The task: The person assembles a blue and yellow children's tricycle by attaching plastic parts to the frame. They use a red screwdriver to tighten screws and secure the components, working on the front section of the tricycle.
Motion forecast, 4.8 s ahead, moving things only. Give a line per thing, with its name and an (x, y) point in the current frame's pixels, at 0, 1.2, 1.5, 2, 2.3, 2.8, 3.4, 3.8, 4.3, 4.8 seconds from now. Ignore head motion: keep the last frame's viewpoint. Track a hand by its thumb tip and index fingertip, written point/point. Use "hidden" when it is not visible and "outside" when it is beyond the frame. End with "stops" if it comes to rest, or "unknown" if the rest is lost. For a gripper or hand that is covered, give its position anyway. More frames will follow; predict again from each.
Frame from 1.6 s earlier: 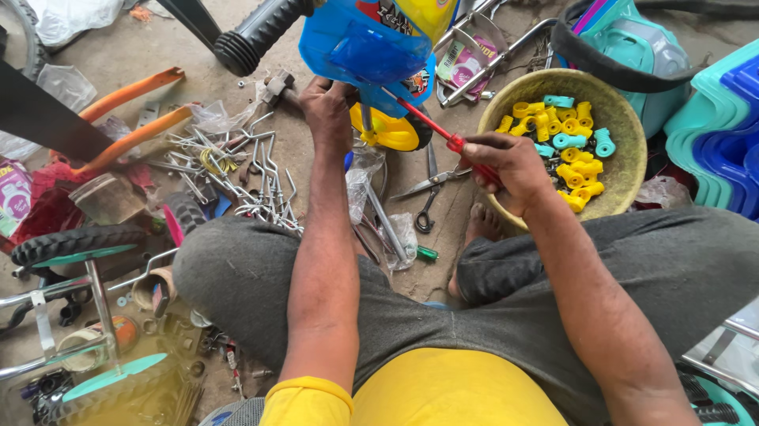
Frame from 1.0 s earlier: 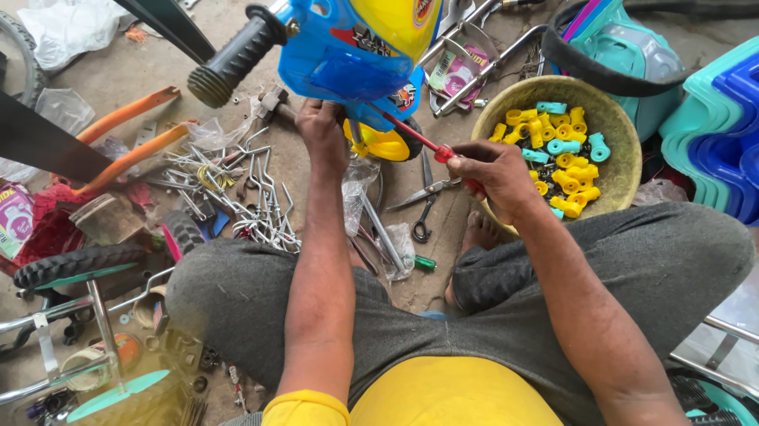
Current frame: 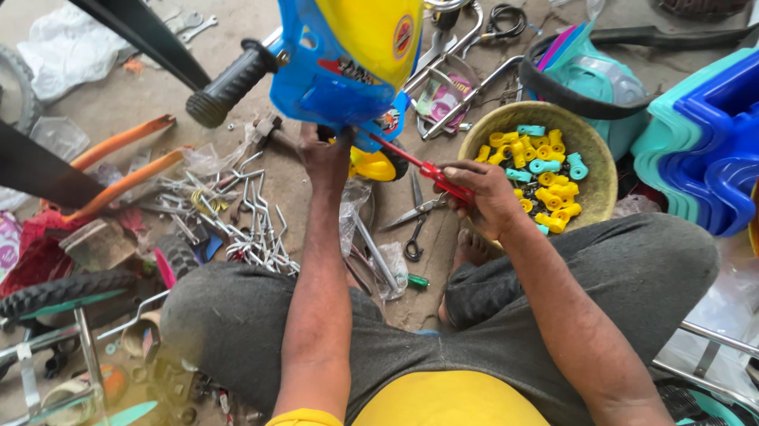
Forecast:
red screwdriver: (425, 168) (418, 164) (415, 160) (397, 145) (394, 146) (434, 245) stops
blue and yellow tricycle: (353, 65) (353, 64) (353, 62) (360, 62) (363, 66) (363, 64) (366, 59) stops
left hand: (351, 126)/(336, 115) (349, 116)/(335, 110) (352, 114)/(336, 107) (352, 115)/(336, 107) (354, 118)/(338, 113) (335, 130)/(334, 120) stops
right hand: (449, 170)/(437, 168) (442, 182)/(429, 174) (430, 183)/(421, 153) (400, 156)/(406, 155) (391, 148)/(406, 133) (371, 139)/(366, 141) (351, 118)/(352, 128) (352, 120)/(350, 135) (353, 119)/(352, 132) (357, 124)/(352, 136)

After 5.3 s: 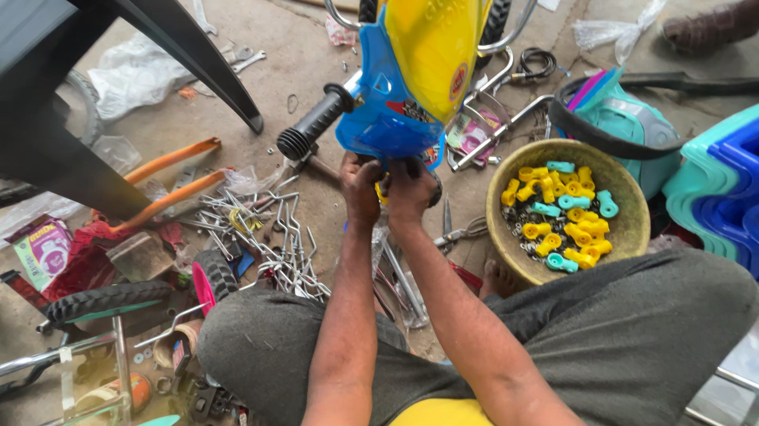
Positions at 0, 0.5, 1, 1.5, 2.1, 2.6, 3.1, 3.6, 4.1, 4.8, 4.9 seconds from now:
blue and yellow tricycle: (410, 97) (412, 97) (415, 96) (399, 85) (388, 90) (399, 95) (404, 98) (413, 98) stops
left hand: (374, 164)/(374, 154) (374, 161)/(373, 155) (380, 158)/(375, 149) (372, 156)/(378, 139) (376, 157)/(376, 162) (375, 152)/(373, 157) (376, 156)/(377, 157) (380, 156)/(381, 157) (385, 156)/(385, 159) stops
right hand: (396, 160)/(394, 164) (393, 153)/(394, 158) (395, 149)/(396, 157) (391, 151)/(392, 148) (385, 149)/(386, 155) (390, 157)/(388, 164) (394, 156)/(390, 162) (395, 155)/(393, 163) (397, 155)/(400, 160) (401, 154)/(395, 164) (403, 151)/(399, 161)

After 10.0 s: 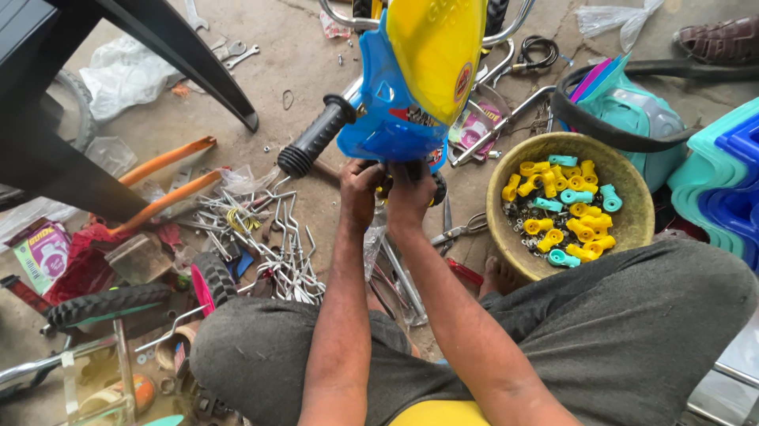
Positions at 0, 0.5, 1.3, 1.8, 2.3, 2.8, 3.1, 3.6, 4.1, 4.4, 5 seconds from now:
left hand: (379, 165)/(382, 169) (379, 166)/(381, 172) (379, 165)/(383, 167) (381, 166)/(386, 164) (382, 167)/(385, 166) (385, 166)/(387, 163) (392, 166)/(389, 163) (387, 167)/(387, 166) (395, 170)/(393, 165) stops

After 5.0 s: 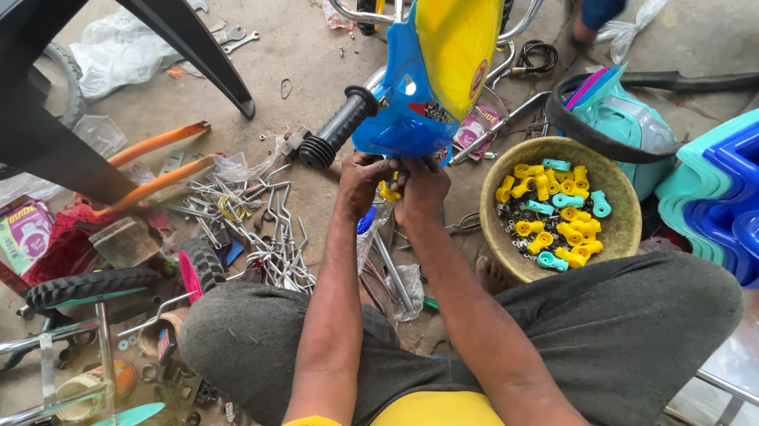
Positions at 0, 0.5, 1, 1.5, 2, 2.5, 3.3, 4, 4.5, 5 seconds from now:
blue and yellow tricycle: (433, 96) (431, 98) (433, 97) (437, 96) (431, 94) (428, 95) (433, 98) (437, 96) (431, 97) (419, 104)
right hand: (407, 150)/(405, 153) (409, 155)/(407, 155) (405, 156)/(409, 155) (409, 152)/(413, 157) (406, 161)/(404, 168) (406, 156)/(409, 154) (410, 155)/(411, 155) (414, 156)/(410, 159) (411, 158)/(407, 164) (402, 166)/(405, 163)

